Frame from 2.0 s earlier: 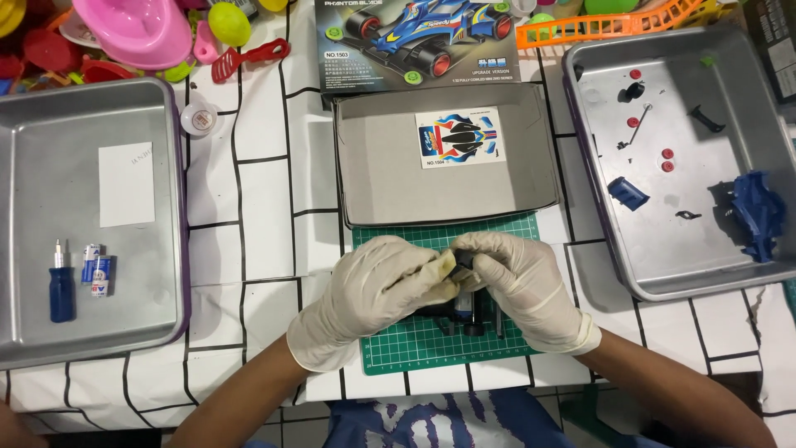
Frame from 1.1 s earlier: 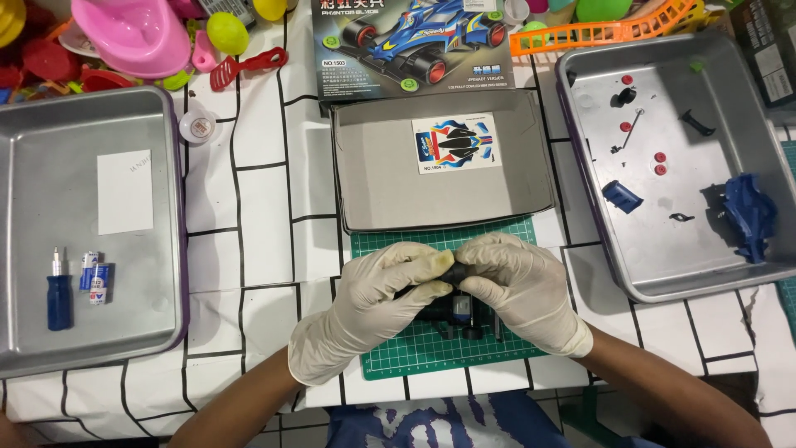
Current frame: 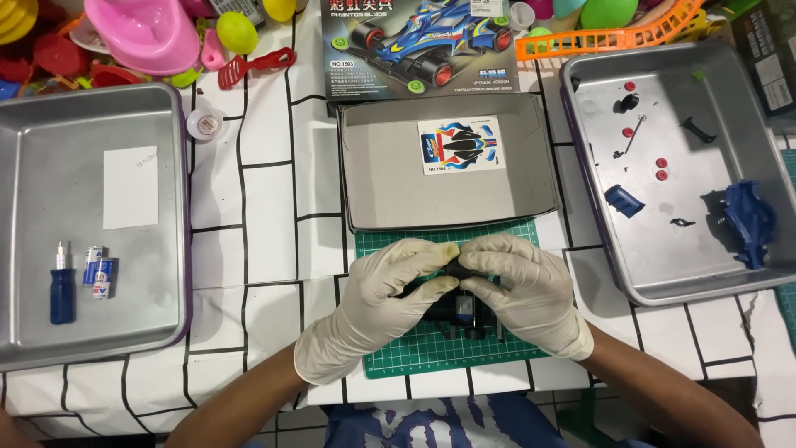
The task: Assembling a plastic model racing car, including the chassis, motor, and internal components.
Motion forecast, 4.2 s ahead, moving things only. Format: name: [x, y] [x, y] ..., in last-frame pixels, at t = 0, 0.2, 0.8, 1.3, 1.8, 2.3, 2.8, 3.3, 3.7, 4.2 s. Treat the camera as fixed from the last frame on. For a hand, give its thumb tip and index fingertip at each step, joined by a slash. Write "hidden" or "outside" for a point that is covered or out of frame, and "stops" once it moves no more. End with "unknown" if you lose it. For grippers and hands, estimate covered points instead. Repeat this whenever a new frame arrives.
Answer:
black toy wheel: [458, 268] [459, 267] [459, 261] [456, 262] [458, 263] [454, 259] [455, 269] [453, 290] [609, 242] [693, 202]
left hand: [457, 274]/[449, 246] [456, 275]/[447, 249] [456, 271]/[446, 243] [449, 271]/[446, 243] [444, 268]/[444, 249] [453, 273]/[439, 246] [460, 284]/[451, 247] [458, 293]/[458, 271] [448, 280]/[437, 216] [446, 282]/[451, 244]
right hand: [456, 274]/[456, 254] [457, 273]/[457, 254] [462, 269]/[465, 244] [462, 270]/[468, 247] [464, 269]/[469, 247] [450, 276]/[463, 245] [459, 278]/[463, 251] [455, 299]/[454, 282] [618, 276]/[624, 250] [628, 116]/[637, 98]

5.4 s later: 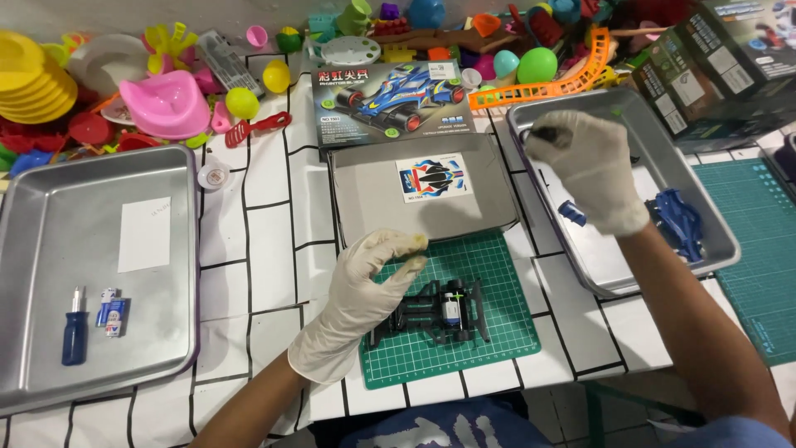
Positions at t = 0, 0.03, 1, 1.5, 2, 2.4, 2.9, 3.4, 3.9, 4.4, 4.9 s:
black toy wheel: [632, 206] [632, 206] [632, 206] [632, 206] [632, 206] [632, 206] [632, 206] [632, 206] [636, 207] [639, 208] [616, 198]
black toy wheel: [545, 134] [533, 154] [433, 269] [431, 276] [431, 272] [437, 273] [437, 275] [430, 277] [607, 232] stops
left hand: [428, 260]/[427, 239] [430, 256]/[428, 235] [432, 283]/[428, 241] [434, 287]/[427, 257] [438, 282]/[431, 255] [442, 281]/[434, 248] [439, 280]/[431, 248] [438, 278]/[427, 268] [432, 275]/[426, 228] [425, 267]/[430, 236] [423, 266]/[431, 239]
right hand: [519, 152]/[524, 134] [507, 169]/[510, 154] [439, 271]/[435, 252] [446, 288]/[438, 266] [437, 275]/[433, 258] [436, 275]/[437, 252] [438, 280]/[433, 260] [435, 271]/[432, 260] [606, 233]/[600, 224] [646, 212]/[647, 205] [618, 211]/[616, 189]

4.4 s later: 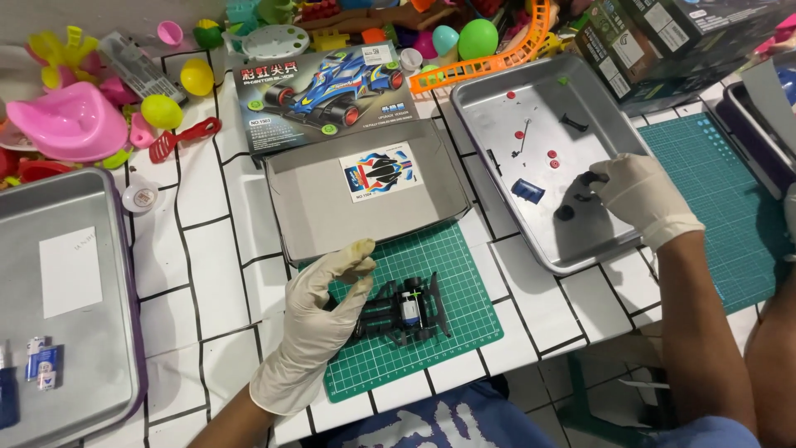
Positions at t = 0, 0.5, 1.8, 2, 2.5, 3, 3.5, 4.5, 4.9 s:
black toy wheel: [590, 179] [566, 172] [555, 190] stops
tiny black gear: [515, 154] [515, 154] [515, 154] [515, 154] [515, 154] [515, 154] [497, 161] [346, 309] [341, 315]
left hand: [367, 276]/[366, 244] [365, 275]/[369, 247] [336, 272]/[349, 245] [338, 269]/[352, 244] [341, 270]/[352, 245] [343, 264]/[356, 243] [338, 310]/[329, 293] [335, 331]/[345, 331] [335, 331]/[345, 329]
right hand: [596, 183]/[597, 175] [568, 185]/[565, 163] [599, 144]/[585, 149] [599, 182]/[589, 185] [585, 186]/[583, 194] [527, 152]/[523, 141] [496, 163]/[500, 159] [346, 308]/[350, 309] [344, 314]/[345, 316]

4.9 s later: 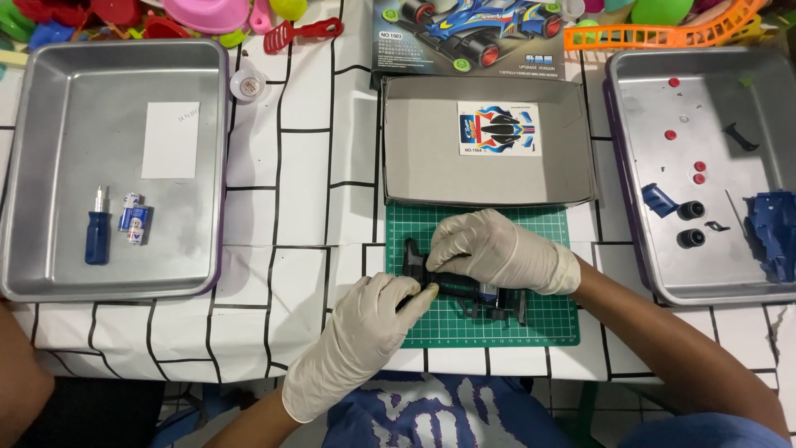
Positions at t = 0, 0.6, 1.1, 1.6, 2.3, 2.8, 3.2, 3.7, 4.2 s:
black car chassis with motor: [459, 286] [458, 287] [458, 286] [457, 291] [461, 296] [468, 286] [475, 287] [474, 286] [466, 283]
left hand: [415, 283]/[429, 285] [412, 281]/[430, 284] [427, 300]/[416, 261] [422, 301]/[420, 239] [431, 299]/[436, 244] [430, 308]/[425, 247] [443, 316]/[433, 241] [440, 314]/[432, 239] [437, 314]/[423, 237]
right hand: [432, 270]/[431, 271] [436, 272]/[427, 274] [439, 260]/[429, 228] [433, 273]/[422, 230] [429, 295]/[416, 256] [588, 217]/[556, 192] [787, 146]/[780, 138] [658, 152]/[654, 126] [654, 162]/[646, 141]

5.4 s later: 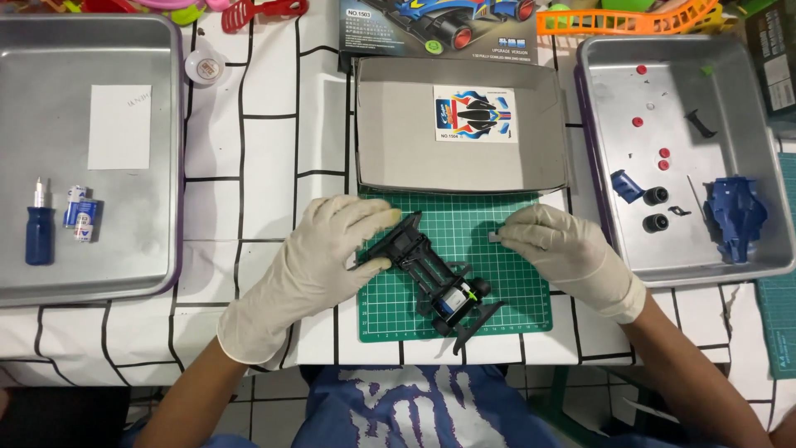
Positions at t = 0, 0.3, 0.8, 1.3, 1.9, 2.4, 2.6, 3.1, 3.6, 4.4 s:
black car chassis with motor: [430, 274] [431, 286] [442, 285] [441, 285] [442, 286] [443, 287] [443, 287] [447, 293] [447, 293] [444, 286]
small black gear cover: [495, 236] [504, 236] [448, 243] [447, 242] [446, 241] [455, 241] [463, 248] [459, 251] [460, 246] [438, 254]
left hand: [384, 263]/[398, 221] [395, 251]/[406, 227] [418, 241]/[426, 209] [419, 247]/[419, 212] [425, 252]/[425, 229] [421, 258]/[429, 225] [426, 259]/[431, 219] [456, 253]/[457, 250] [448, 260]/[458, 235] [422, 271]/[421, 224]
right hand: [506, 237]/[505, 234] [517, 240]/[512, 233] [455, 259]/[451, 252] [453, 256]/[450, 245] [457, 248]/[454, 243] [465, 245]/[461, 237] [473, 248]/[469, 238] [473, 250]/[463, 247] [473, 265]/[473, 242] [455, 262]/[455, 256]

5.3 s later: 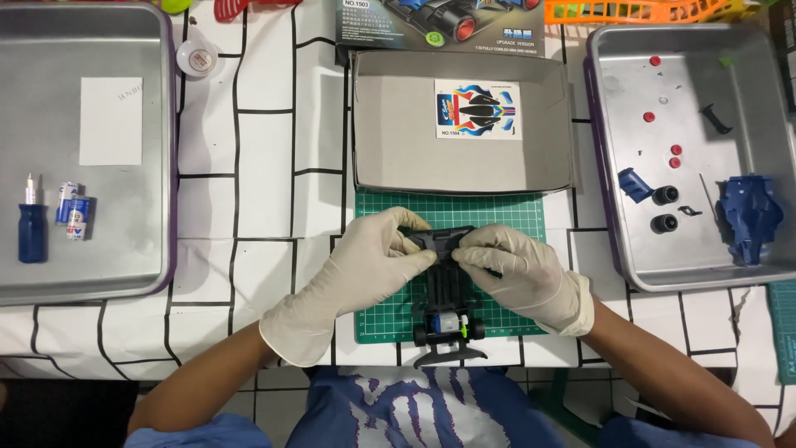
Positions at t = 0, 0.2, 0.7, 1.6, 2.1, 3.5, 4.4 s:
black car chassis with motor: [444, 286] [444, 284] [460, 282] [452, 285] [451, 283] [438, 273] [423, 270]
small black gear cover: [444, 251] [445, 250] [461, 249] [458, 251] [453, 249] [425, 234] [396, 247]
curved black plastic clip: [716, 119] [716, 119] [716, 119] [716, 119] [716, 119] [719, 116] [519, 233]
left hand: [433, 262]/[429, 237] [428, 260]/[429, 236] [446, 258]/[446, 228] [433, 255]/[443, 263] [436, 246]/[447, 251] [415, 267]/[419, 206] [406, 241]/[405, 241]
right hand: [464, 251]/[467, 254] [493, 241]/[494, 249] [471, 250]/[476, 258] [469, 253]/[467, 262] [448, 262]/[461, 252] [732, 126]/[733, 126] [523, 246]/[532, 220]

